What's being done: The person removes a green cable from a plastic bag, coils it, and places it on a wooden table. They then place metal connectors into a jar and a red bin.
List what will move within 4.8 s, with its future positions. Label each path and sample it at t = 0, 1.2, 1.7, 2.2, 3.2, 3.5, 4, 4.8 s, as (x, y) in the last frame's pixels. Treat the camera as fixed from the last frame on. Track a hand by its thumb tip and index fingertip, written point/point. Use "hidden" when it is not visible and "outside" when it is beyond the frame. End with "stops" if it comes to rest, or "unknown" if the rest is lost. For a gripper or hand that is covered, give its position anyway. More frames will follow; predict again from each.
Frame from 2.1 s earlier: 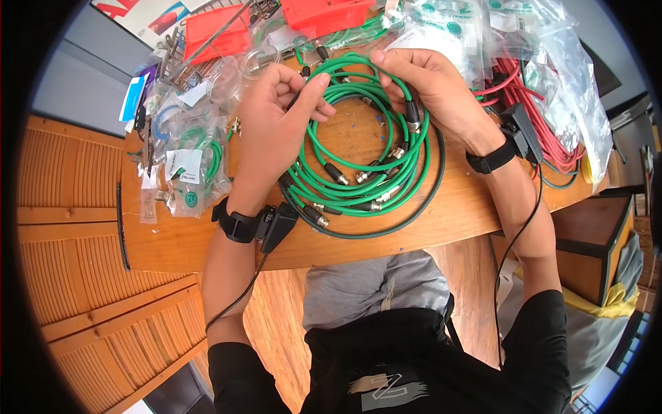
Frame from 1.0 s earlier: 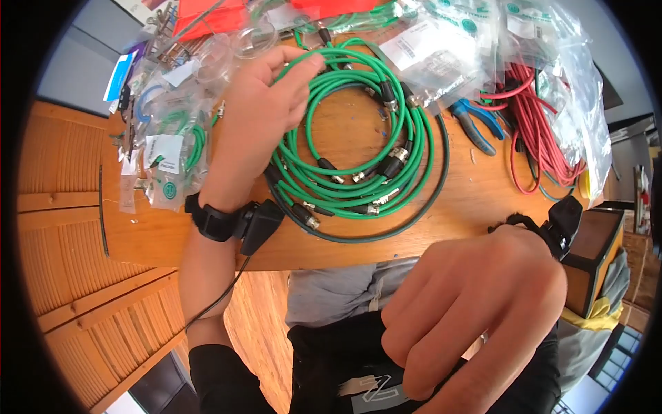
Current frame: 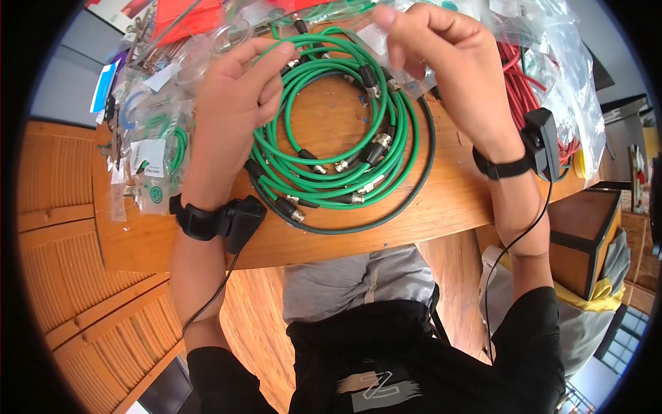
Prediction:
short green cable with connectors: (333, 93) (329, 89) (335, 70) (338, 73) (336, 71) (338, 73) (335, 77) (327, 17)
left hand: (285, 48)/(297, 54) (301, 59)/(299, 67) (314, 73)/(310, 68) (263, 42)/(266, 41) (282, 46)/(310, 38) (273, 36)/(297, 30) (294, 56)/(296, 42) (206, 28)/(234, 23)
right hand: (390, 21)/(393, 53) (351, 68)/(362, 70) (362, 42)/(367, 52) (373, 26)/(379, 54) (368, 34)/(365, 53) (371, 28)/(380, 56) (360, 43)/(374, 57) outside/(454, 44)

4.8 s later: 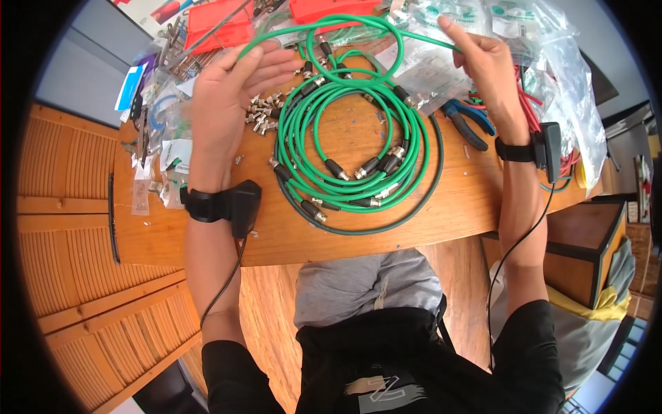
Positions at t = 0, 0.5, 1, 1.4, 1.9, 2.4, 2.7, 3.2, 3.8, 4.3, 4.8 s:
short green cable with connectors: (354, 43) (372, 58) (363, 82) (343, 65) (362, 49) (326, 39) (312, 36) (350, 58) (346, 85) (353, 95) (353, 97)
left hand: (251, 44)/(273, 42) (310, 59)/(323, 75) (319, 63)/(298, 89) (262, 55)/(249, 83) (309, 56)/(324, 63) (300, 54)/(315, 56) (292, 51)/(313, 53) (335, 76)/(361, 80) (325, 73)/(336, 75) (333, 85)/(338, 70) (328, 83)/(335, 74)
right hand: (444, 25)/(459, 67) (415, 39)/(405, 76) (400, 64)/(390, 89) (427, 55)/(410, 68) (410, 46)/(393, 59) (403, 43)/(418, 28) (377, 69)/(382, 87) (392, 71)/(391, 69) (386, 103)/(382, 93) (393, 106)/(388, 97) (385, 102)/(378, 94)

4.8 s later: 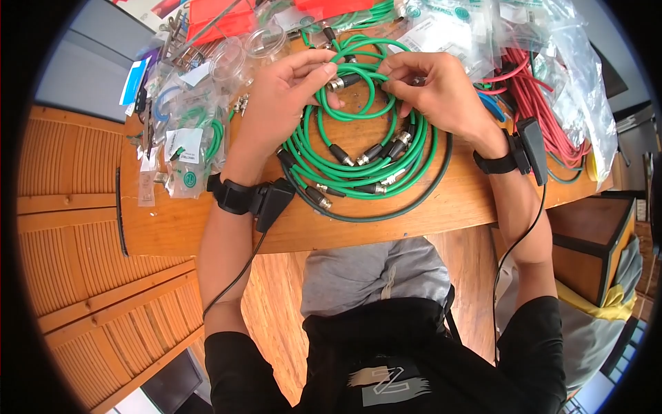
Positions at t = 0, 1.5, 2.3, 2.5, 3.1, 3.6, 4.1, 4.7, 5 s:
short green cable with connectors: (357, 81) (359, 73) (343, 73) (340, 67) (347, 75) (328, 68) (337, 83) (344, 91) (341, 94)
left hand: (331, 66)/(339, 58) (325, 56)/(342, 56) (314, 41)/(324, 52) (309, 41)/(322, 44) (323, 46)/(339, 57) (295, 31)/(302, 59) (310, 39)/(332, 54) (317, 35)/(340, 69) (314, 46)/(326, 61)
right hand: (391, 86)/(383, 77) (386, 72)/(377, 56) (395, 58)/(399, 43) (381, 64)/(379, 65) (361, 77)/(368, 76) (360, 79)/(355, 72) (354, 107)/(350, 103) (356, 122)/(384, 125) (366, 103)/(387, 129)

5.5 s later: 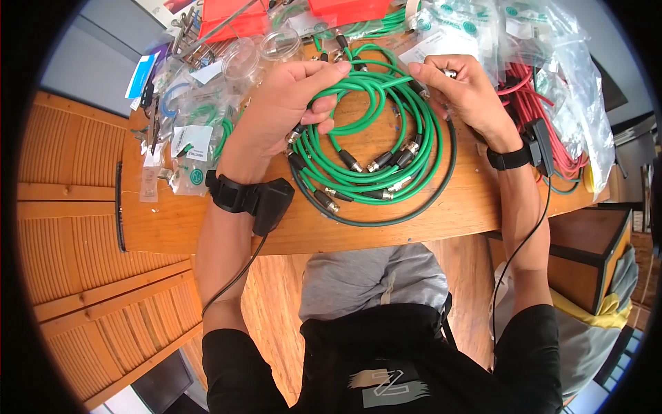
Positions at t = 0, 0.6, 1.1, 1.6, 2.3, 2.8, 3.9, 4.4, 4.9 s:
short green cable with connectors: (352, 98) (339, 79) (366, 76) (349, 90) (366, 79) (369, 77) (376, 69) (383, 72) (376, 62)
left hand: (343, 62)/(350, 83) (304, 34)/(337, 47) (318, 32)/(354, 50) (325, 43)/(328, 61) (340, 70)/(340, 75) (353, 79)/(344, 77) (380, 97)/(367, 72) (375, 95)/(375, 73) (373, 90)/(375, 74)
right hand: (411, 67)/(430, 98) (393, 74)/(394, 111) (383, 72)/(399, 105) (363, 108)/(375, 111) (402, 87)/(404, 95) (397, 95)/(407, 115) (394, 77)/(401, 84) (386, 87)/(386, 77) (386, 93)/(374, 67)

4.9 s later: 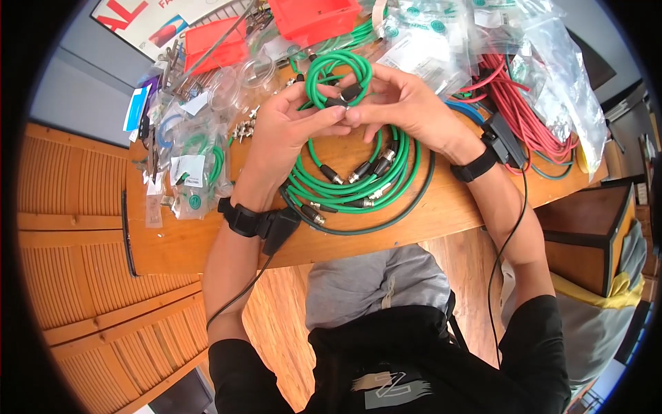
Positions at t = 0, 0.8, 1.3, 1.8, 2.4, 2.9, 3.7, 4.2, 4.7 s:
short green cable with connectors: (338, 80) (451, 23) (425, 30) (414, 37) (427, 17) (375, 55) (366, 74) (374, 64) (367, 90)
clear plastic bag with white label: (426, 64) (426, 64) (426, 64) (421, 81) (391, 58) (302, 87) (291, 65) (306, 76) (309, 85)
left hand: (338, 107)/(341, 91) (359, 66)/(359, 65) (372, 65)/(365, 48) (367, 68)/(361, 56) (325, 66)/(344, 82) (317, 81)/(322, 69) (311, 74)/(319, 66) (320, 80)/(331, 78) (308, 71)/(324, 75)
right hand: (348, 109)/(338, 85) (449, 22)/(443, 23) (424, 39)/(423, 34) (417, 50)/(412, 44) (434, 30)/(420, 20) (379, 68)/(369, 55) (372, 84)/(369, 53) (380, 75)/(379, 40) (377, 96)/(360, 55)

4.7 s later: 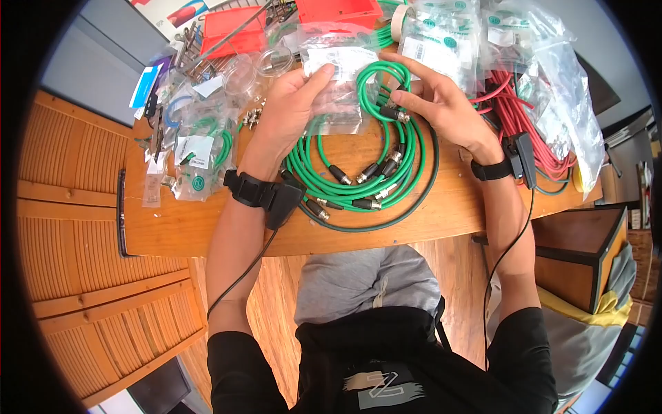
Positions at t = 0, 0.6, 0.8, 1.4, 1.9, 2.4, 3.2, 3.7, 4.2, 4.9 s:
short green cable with connectors: (384, 91) (376, 87) (374, 98) (377, 103) (373, 108) (388, 73) (386, 76) (384, 66) (385, 64) (378, 68)
clear plastic bag with white label: (337, 78) (338, 80) (343, 81) (350, 83) (356, 73) (359, 59) (365, 55) (358, 47) (364, 50) (362, 51)
left hand: (330, 67)/(343, 72) (328, 65)/(346, 71) (327, 66)/(346, 70) (342, 70)/(347, 78) (344, 67)/(353, 78) (344, 63)/(374, 62) (367, 86)/(381, 103) (360, 80)/(368, 92) (365, 85)/(371, 90) (351, 69)/(372, 79)
right hand: (393, 98)/(381, 57) (389, 91)/(385, 65) (389, 99)/(383, 77) (387, 98)/(379, 76) (382, 106)/(369, 82) (401, 71)/(397, 54) (398, 74)/(401, 66) (377, 96)/(399, 47) (379, 90)/(399, 50) (373, 95)/(398, 51)

